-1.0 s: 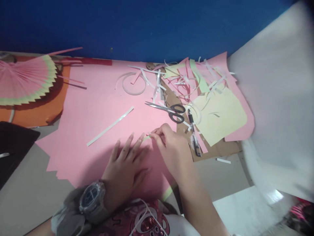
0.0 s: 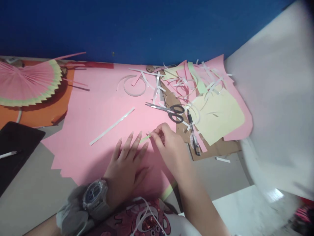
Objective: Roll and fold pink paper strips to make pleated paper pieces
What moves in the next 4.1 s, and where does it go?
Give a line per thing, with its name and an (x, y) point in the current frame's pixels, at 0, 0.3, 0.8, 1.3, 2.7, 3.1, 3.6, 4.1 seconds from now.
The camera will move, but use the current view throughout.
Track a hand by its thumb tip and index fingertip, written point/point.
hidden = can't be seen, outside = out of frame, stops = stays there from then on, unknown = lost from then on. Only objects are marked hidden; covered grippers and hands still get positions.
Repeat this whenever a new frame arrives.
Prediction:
right hand: (154, 132)/(156, 136) (154, 130)/(157, 135) (153, 130)/(156, 134) (153, 130)/(156, 133) (164, 122)/(158, 127) (153, 133)/(158, 131) (159, 128)/(161, 128) (153, 134)/(157, 131)

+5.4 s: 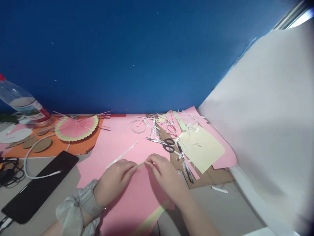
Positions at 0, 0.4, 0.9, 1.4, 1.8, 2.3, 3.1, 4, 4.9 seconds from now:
pink paper sheet with yellow border: (139, 195) (137, 192) (136, 187) (134, 185) (137, 180) stops
light green paper strip: (140, 165) (134, 163) (132, 158) stops
light green paper strip: (123, 155) (123, 155) (123, 155) (121, 154) (139, 147) (144, 138) (158, 152) (145, 144) (150, 121)
left hand: (136, 167)/(139, 174) (111, 166)/(111, 176) (116, 160)/(114, 153) (114, 161)/(111, 149) (133, 150)/(133, 159) (142, 152)/(144, 157) (138, 154)/(147, 160) (133, 143)/(137, 158) (131, 139)/(142, 140)
right hand: (150, 162)/(147, 169) (158, 157)/(158, 165) (150, 150)/(146, 146) (136, 141)/(137, 145) (141, 148)/(141, 149) (144, 147)/(149, 155) (157, 145)/(162, 154) (158, 140)/(143, 140) (153, 137)/(143, 132)

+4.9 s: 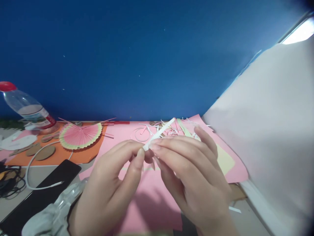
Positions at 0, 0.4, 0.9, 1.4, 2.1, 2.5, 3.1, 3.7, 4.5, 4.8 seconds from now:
light green paper strip: (158, 135) (150, 148) (139, 143) (127, 137) (176, 137) (140, 174) (136, 193) (134, 197) (135, 188) (134, 187)
right hand: (164, 156)/(155, 151) (160, 156)/(153, 150) (183, 127)/(180, 128) (209, 124)/(210, 108) (183, 141)/(180, 143) (147, 172)/(146, 178) (145, 189)/(136, 191) (156, 193)/(159, 201) (158, 184)/(156, 183) (158, 185)/(157, 189)

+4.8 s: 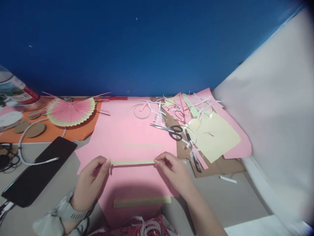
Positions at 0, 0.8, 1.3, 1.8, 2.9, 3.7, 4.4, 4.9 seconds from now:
light green paper strip: (133, 163) (128, 166) (130, 165) (129, 165) (131, 162) (133, 163) (141, 168) (140, 166)
left hand: (109, 163)/(109, 171) (102, 166)/(106, 171) (105, 164)/(106, 167) (104, 163)/(106, 166) (105, 160)/(106, 163) (107, 162)/(107, 163) (112, 172)/(114, 175) (109, 169)/(112, 171)
right hand: (158, 161)/(156, 164) (154, 163)/(155, 166) (155, 162)/(156, 166) (155, 162)/(157, 165) (157, 160)/(159, 164) (160, 159)/(161, 163) (173, 161)/(175, 168) (169, 161)/(170, 167)

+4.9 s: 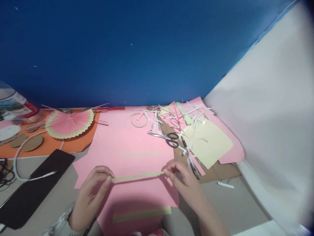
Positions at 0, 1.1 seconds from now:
light green paper strip: (138, 176) (127, 191)
left hand: (108, 181)/(111, 183) (94, 196)/(98, 196)
right hand: (167, 169)/(168, 175) (157, 180)/(159, 185)

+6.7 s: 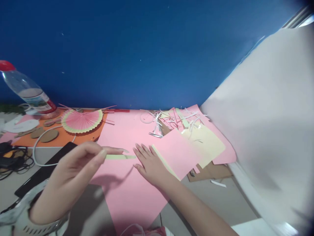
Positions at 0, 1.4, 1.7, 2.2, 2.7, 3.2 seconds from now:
light green paper strip: (120, 157) (132, 171) (136, 170) (134, 174) (143, 175) (159, 169)
plain pink paper sheet: (136, 198) (136, 198) (136, 198) (136, 198) (136, 198) (141, 192)
left hand: (105, 155)/(102, 159) (116, 167)/(116, 174) (118, 165)/(119, 172) (128, 172)/(131, 176) (132, 180)/(137, 178) (132, 186)/(135, 161)
right hand: (136, 164)/(134, 149) (148, 168)/(147, 158) (145, 168)/(147, 174) (137, 171)/(135, 172) (143, 175)/(147, 182) (163, 166)/(168, 176)

